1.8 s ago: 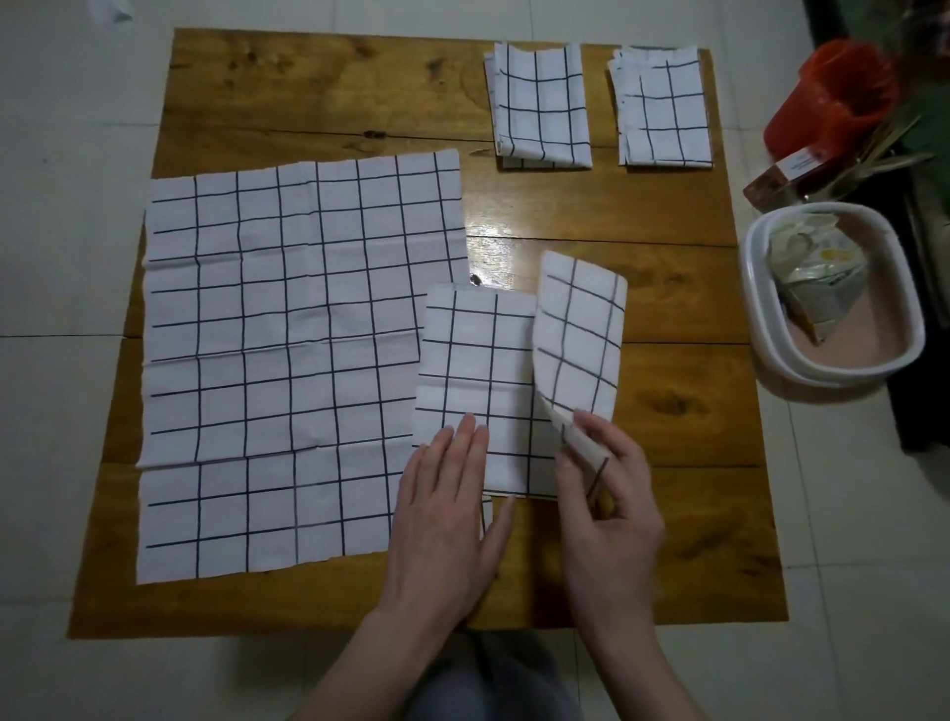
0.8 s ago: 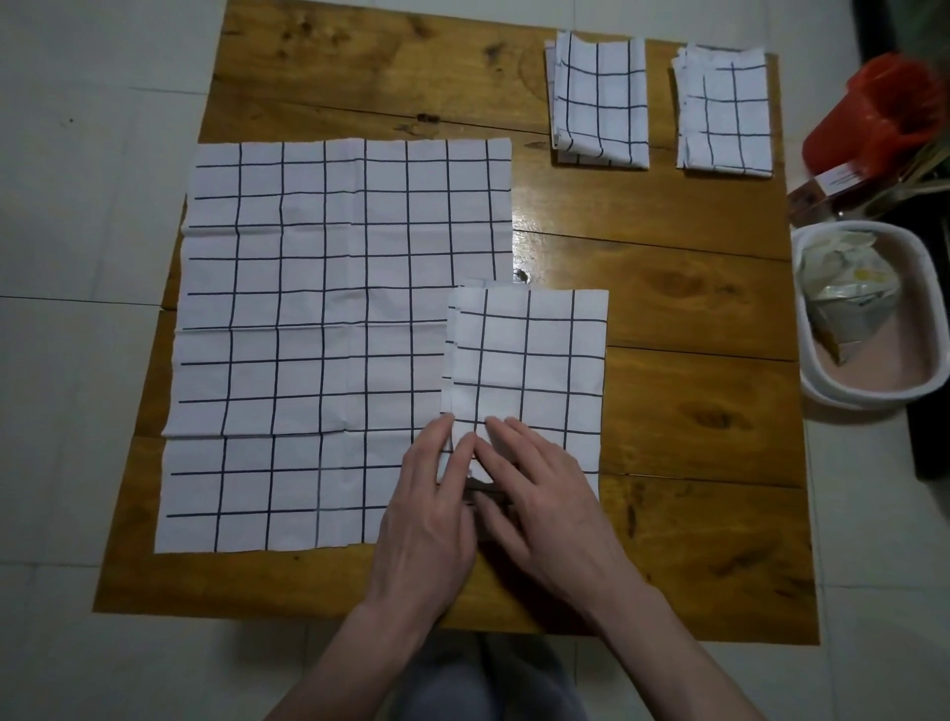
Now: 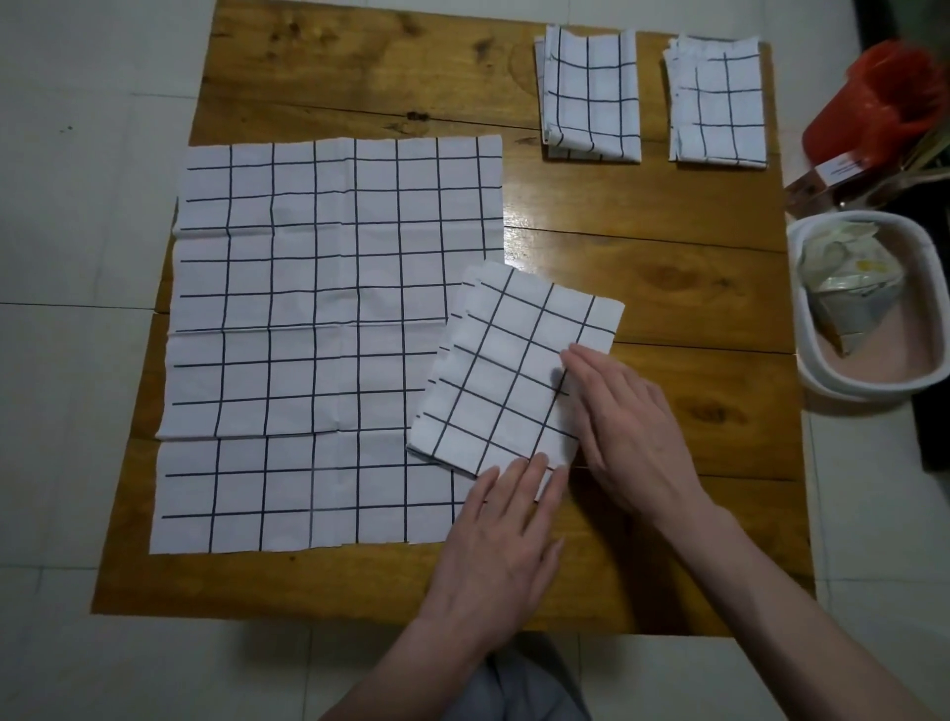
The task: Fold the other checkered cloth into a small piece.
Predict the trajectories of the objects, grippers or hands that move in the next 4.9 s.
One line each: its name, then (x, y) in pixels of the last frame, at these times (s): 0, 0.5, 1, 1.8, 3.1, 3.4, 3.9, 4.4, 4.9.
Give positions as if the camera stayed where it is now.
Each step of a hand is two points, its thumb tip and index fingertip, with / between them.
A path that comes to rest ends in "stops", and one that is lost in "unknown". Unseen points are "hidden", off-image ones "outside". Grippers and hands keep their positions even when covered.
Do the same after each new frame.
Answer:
white checkered cloth: (515, 379) (536, 348) (546, 351) (543, 347) (569, 390) (580, 401) (576, 396) (547, 386) (530, 387)
left hand: (557, 538)/(552, 471) (513, 496)/(489, 434) (524, 485)/(502, 417) (517, 485)/(504, 417) (557, 527)/(535, 456) (570, 527)/(550, 456) (583, 535)/(557, 458) (559, 527)/(541, 450) (501, 498)/(476, 434)
right hand: (580, 399)/(571, 353) (616, 419)/(621, 375) (558, 480)/(568, 417) (539, 484)/(556, 415) (640, 421)/(672, 415) (658, 437)/(677, 439) (615, 457)/(626, 439) (588, 458)/(600, 404) (529, 472)/(530, 409)

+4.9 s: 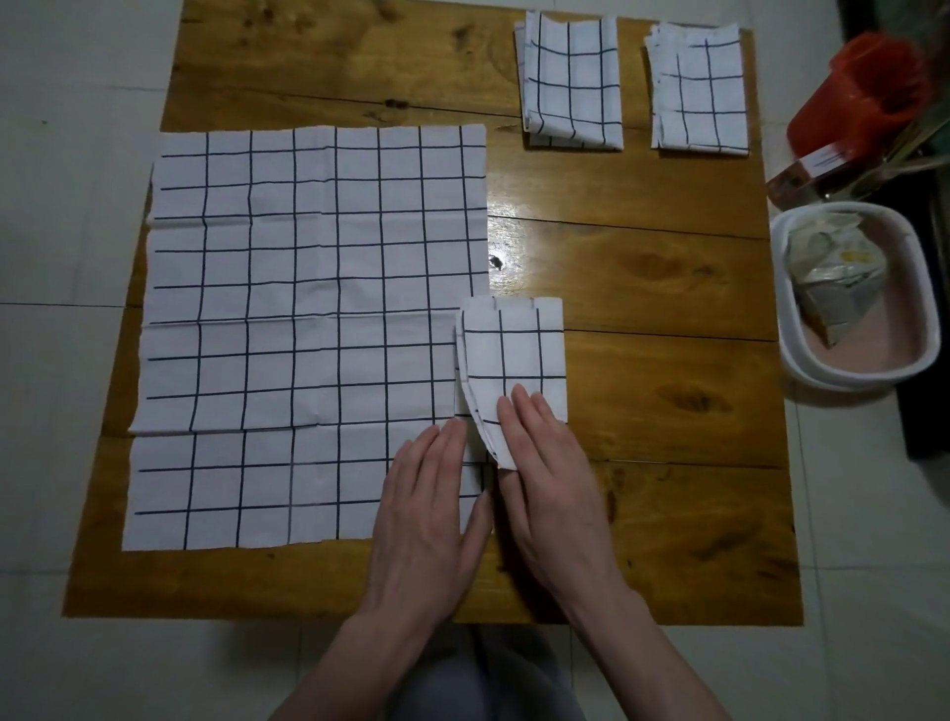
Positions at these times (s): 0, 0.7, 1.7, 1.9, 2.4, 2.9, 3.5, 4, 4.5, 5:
white checkered cloth: (512, 378) (503, 384) (509, 374) (510, 376) (508, 375) (507, 377) (507, 383) (512, 405) (545, 413) hidden
left hand: (483, 490)/(458, 427) (459, 497)/(455, 438) (488, 503)/(473, 430) (486, 497)/(469, 428) (493, 498)/(471, 429) (483, 482)/(471, 428) (486, 448)/(474, 427) (496, 453)/(472, 417) (473, 410)/(487, 410) unknown
right hand: (511, 464)/(512, 399) (558, 419)/(535, 356) (490, 491)/(490, 428) (490, 489)/(494, 423) (521, 492)/(531, 418) (557, 457)/(571, 404) (511, 368)/(516, 313) (540, 398)/(542, 382) (577, 416)/(577, 372) unknown

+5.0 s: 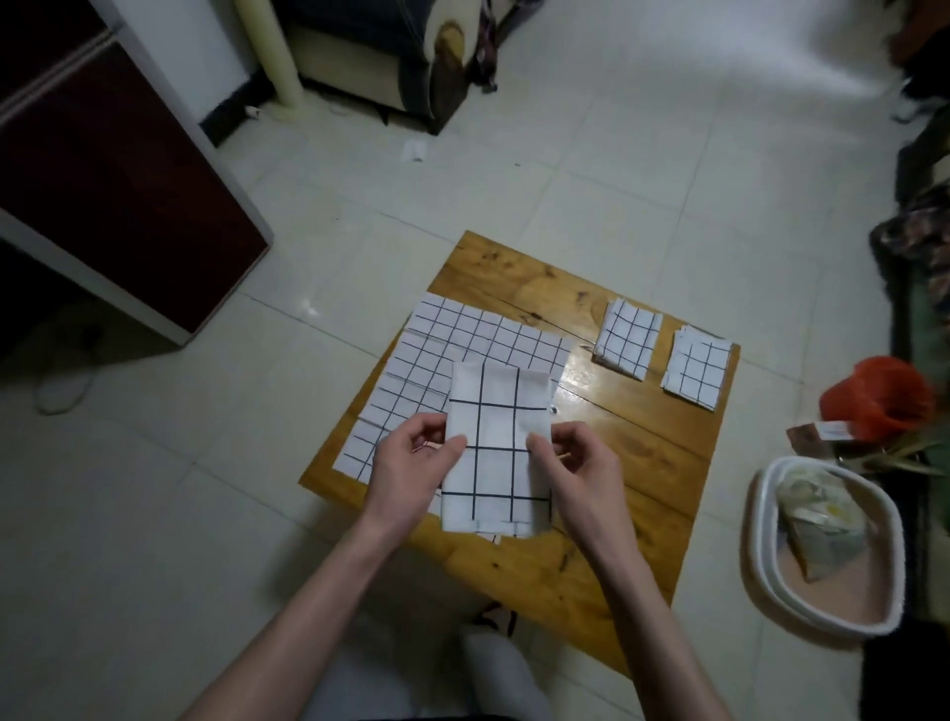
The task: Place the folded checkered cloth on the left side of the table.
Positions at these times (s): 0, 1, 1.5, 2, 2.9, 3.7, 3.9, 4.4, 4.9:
white checkered cloth: (499, 449) (94, 322) (137, 224) (186, 106) outside outside (526, 0) (611, 38) (623, 78)
left hand: (460, 438)/(458, 423) (53, 295)/(61, 301) (103, 201)/(107, 206) (168, 83)/(167, 83) outside outside outside (631, 22)/(635, 28) (655, 71)/(661, 79)
right hand: (536, 437)/(538, 439) (116, 306)/(128, 318) (162, 210)/(171, 221) (206, 99)/(213, 112) outside/(341, 1) outside/(508, 5) (537, 4)/(538, 12) (607, 50)/(606, 53) (600, 88)/(599, 90)

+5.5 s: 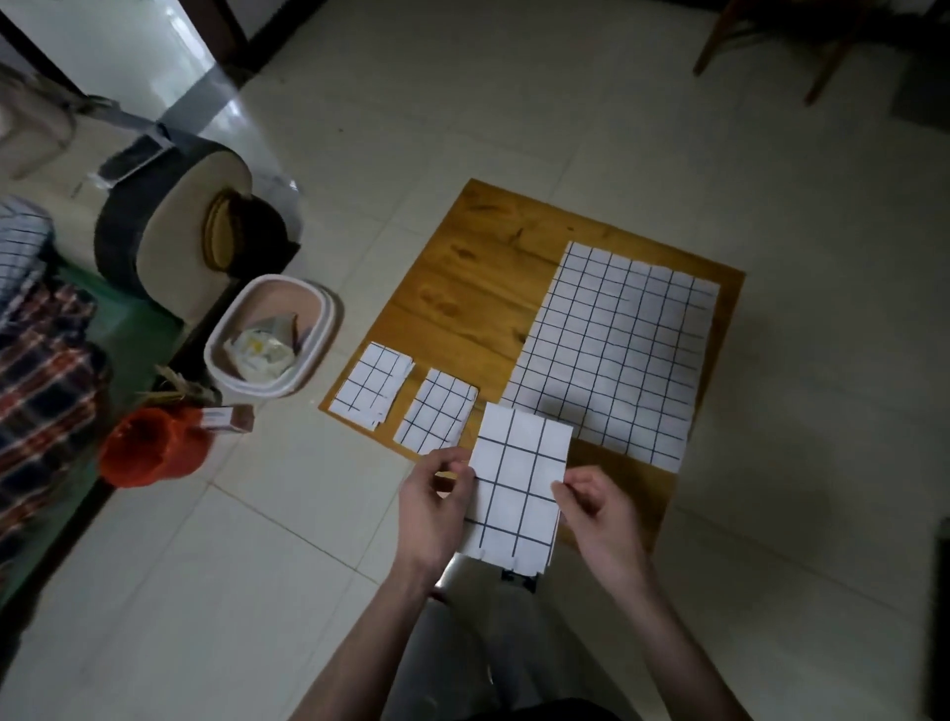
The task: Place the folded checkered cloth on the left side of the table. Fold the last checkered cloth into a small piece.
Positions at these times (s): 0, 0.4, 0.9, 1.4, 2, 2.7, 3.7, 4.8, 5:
white checkered cloth: (517, 488) (513, 474) (509, 473) (507, 474) (504, 450) hidden (507, 432) stops
left hand: (464, 467)/(470, 452) (472, 439)/(476, 435) (477, 441)/(484, 427) (482, 439)/(485, 430) (500, 399)/(503, 383) (696, 392)/(680, 342) outside outside outside
right hand: (554, 489)/(555, 484) (537, 458)/(538, 457) (528, 454)/(531, 451) (519, 458)/(526, 445) (559, 432)/(585, 424) (870, 460)/(920, 421) outside outside outside

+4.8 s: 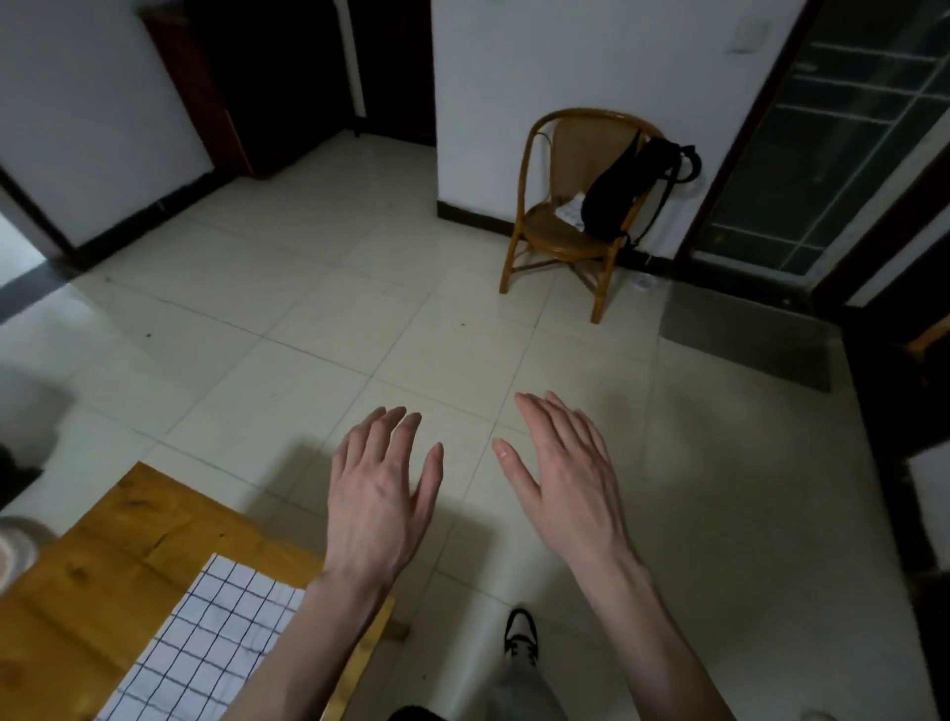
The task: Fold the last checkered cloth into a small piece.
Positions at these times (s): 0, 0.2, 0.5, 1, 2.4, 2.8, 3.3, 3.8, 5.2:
white checkered cloth: (208, 654) (208, 654) (208, 654) (208, 654) (208, 654) (208, 654) (208, 710) (232, 678) (171, 691)
left hand: (433, 449)/(412, 420) (435, 375)/(408, 359) (391, 340)/(357, 332) (233, 340)/(197, 346) (21, 573)/outside (136, 634)/(123, 680) (234, 664)/(226, 698) (261, 631)/(252, 661) outside
right hand: (504, 439)/(523, 398) (496, 361)/(506, 331) (436, 309)/(435, 284) (273, 292)/(265, 273) outside (100, 592)/(47, 628) (210, 648)/(183, 682) (244, 616)/(218, 651) (78, 691)/outside

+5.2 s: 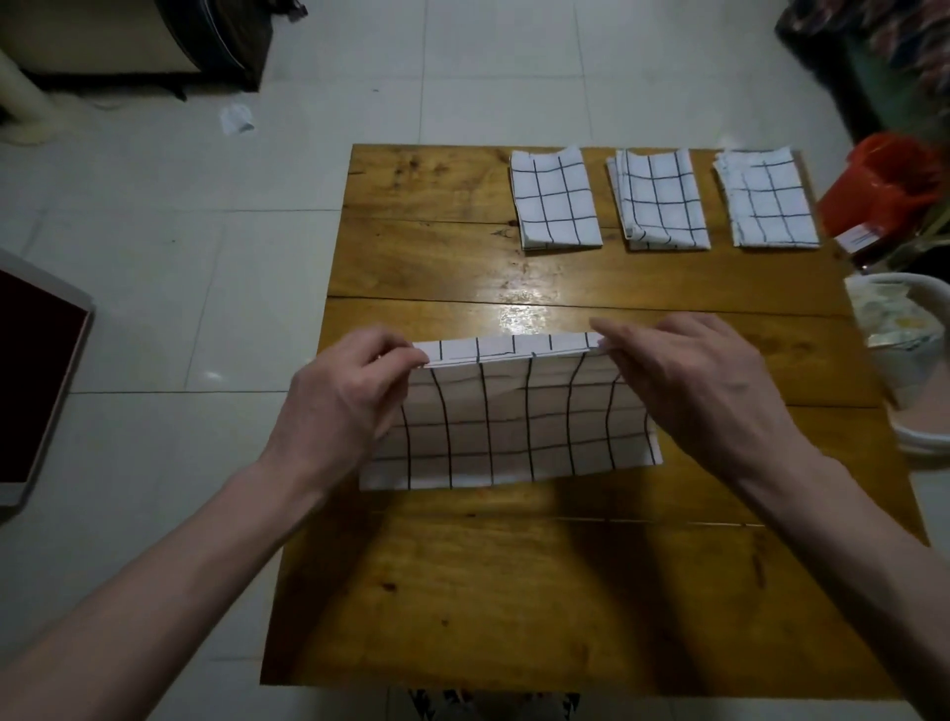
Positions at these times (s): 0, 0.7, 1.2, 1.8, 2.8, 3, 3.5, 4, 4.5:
white checkered cloth: (511, 412) (524, 428) (526, 438) (527, 437) (528, 436) (530, 437) (531, 438) (530, 445) (541, 466)
left hand: (402, 383)/(415, 355) (410, 542)/(452, 494) (512, 602)/(496, 512) (468, 596)/(446, 514) (430, 589)/(401, 515) (444, 588)/(411, 517) (543, 567)/(532, 495) (547, 576)/(537, 505) (560, 557)/(529, 485)
right hand: (624, 355)/(609, 321) (651, 534)/(614, 492) (518, 597)/(532, 517) (511, 607)/(526, 522) (633, 575)/(663, 518) (637, 573)/(666, 516) (661, 533)/(709, 495) (651, 506)/(678, 498) (675, 527)/(692, 506)

